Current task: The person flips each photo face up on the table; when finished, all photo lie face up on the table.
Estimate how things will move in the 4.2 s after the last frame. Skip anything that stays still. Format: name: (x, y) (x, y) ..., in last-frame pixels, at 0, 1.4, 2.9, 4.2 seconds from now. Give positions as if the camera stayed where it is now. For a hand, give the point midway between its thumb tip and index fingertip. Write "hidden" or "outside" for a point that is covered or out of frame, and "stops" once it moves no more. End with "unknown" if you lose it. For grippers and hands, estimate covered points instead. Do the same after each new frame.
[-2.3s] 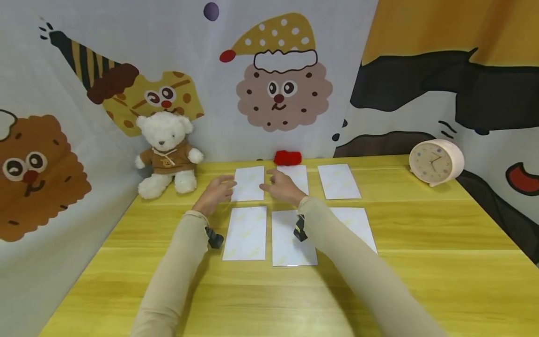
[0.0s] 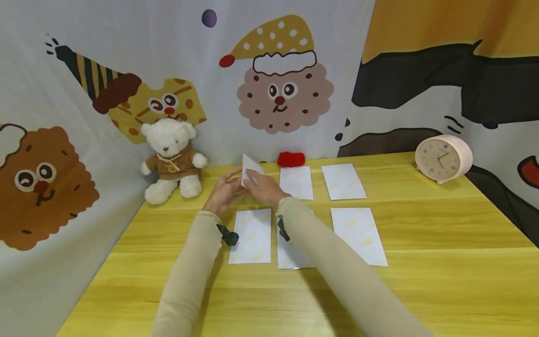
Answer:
salad bowl photo: (251, 171) (251, 168) (251, 185) (248, 182)
left hand: (244, 173) (241, 177) (240, 195) (279, 180)
right hand: (246, 175) (261, 167) (260, 191) (298, 179)

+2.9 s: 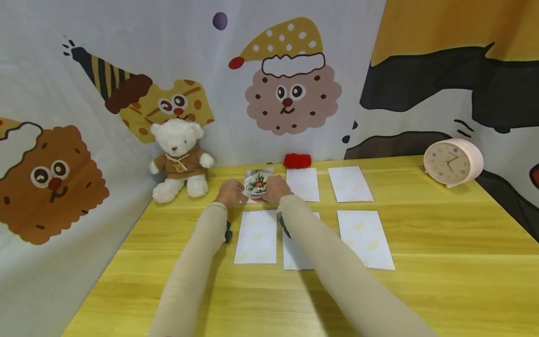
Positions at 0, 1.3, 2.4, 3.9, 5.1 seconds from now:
green leaves photo: (303, 184) (300, 184) (297, 181) (297, 170) (296, 180)
left hand: (246, 195) (285, 181) (286, 177) (300, 174) (284, 185)
right hand: (267, 192) (304, 181) (292, 176) (302, 167) (310, 181)

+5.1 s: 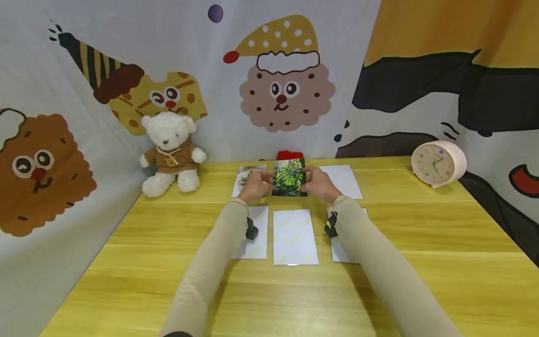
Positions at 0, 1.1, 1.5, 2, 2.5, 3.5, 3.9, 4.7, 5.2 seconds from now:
sunflower photo: (342, 181) (342, 181) (342, 181) (338, 182) (337, 182) (334, 175) (334, 174) (336, 173) (334, 168)
left hand: (276, 182) (275, 189) (276, 177) (309, 176) (325, 176) (329, 176) (333, 172) (337, 162) (339, 167)
right hand: (302, 179) (301, 190) (306, 178) (340, 177) (342, 181) (330, 170) (331, 168) (335, 156) (341, 154)

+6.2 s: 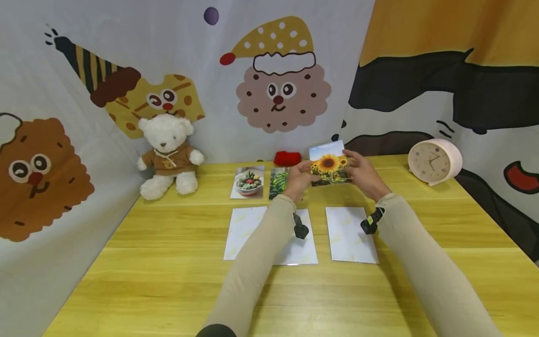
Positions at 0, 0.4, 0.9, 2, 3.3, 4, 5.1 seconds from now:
sunflower photo: (328, 164) (329, 173) (330, 179) stops
left hand: (320, 169) (318, 177) (315, 186) (314, 186) (242, 194) (226, 210) (224, 210)
right hand: (347, 158) (345, 171) (342, 180) (340, 181) (296, 189) (271, 206) (252, 222)

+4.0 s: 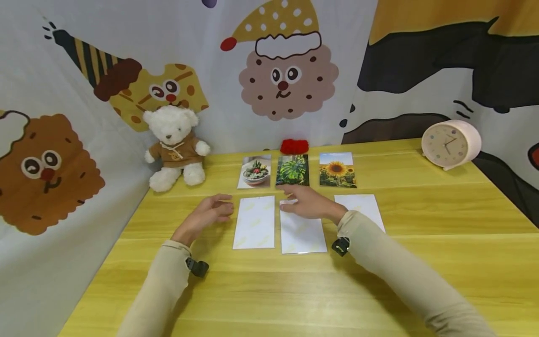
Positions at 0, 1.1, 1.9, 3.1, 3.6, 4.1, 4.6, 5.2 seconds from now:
fruit tart photo: (254, 222) (253, 222) (249, 212) (245, 210) (244, 200) (243, 211) (244, 215) (244, 217)
left hand: (232, 202) (230, 202) (236, 197) (251, 195) (233, 197) (233, 208) (234, 214) (234, 216)
right hand: (278, 197) (259, 214) (237, 206) (248, 194) (258, 192) (257, 207) (255, 213) (259, 224)

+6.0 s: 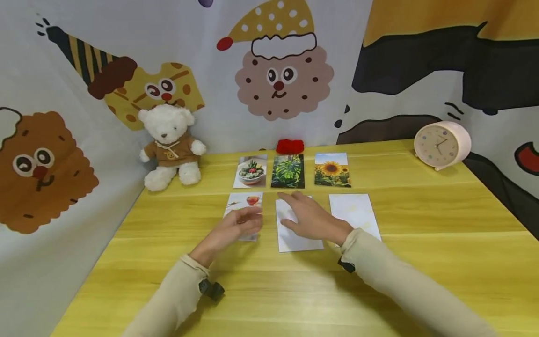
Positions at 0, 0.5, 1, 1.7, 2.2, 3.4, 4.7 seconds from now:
croissant and coffee photo: (297, 225) (298, 223) (293, 225) (293, 220) (291, 220) (288, 210) (282, 220)
left hand: (263, 216) (275, 219) (275, 215) (282, 209) (287, 201) (274, 217) (266, 231)
right hand: (281, 208) (301, 216) (295, 222) (286, 215) (286, 204) (304, 200) (296, 222)

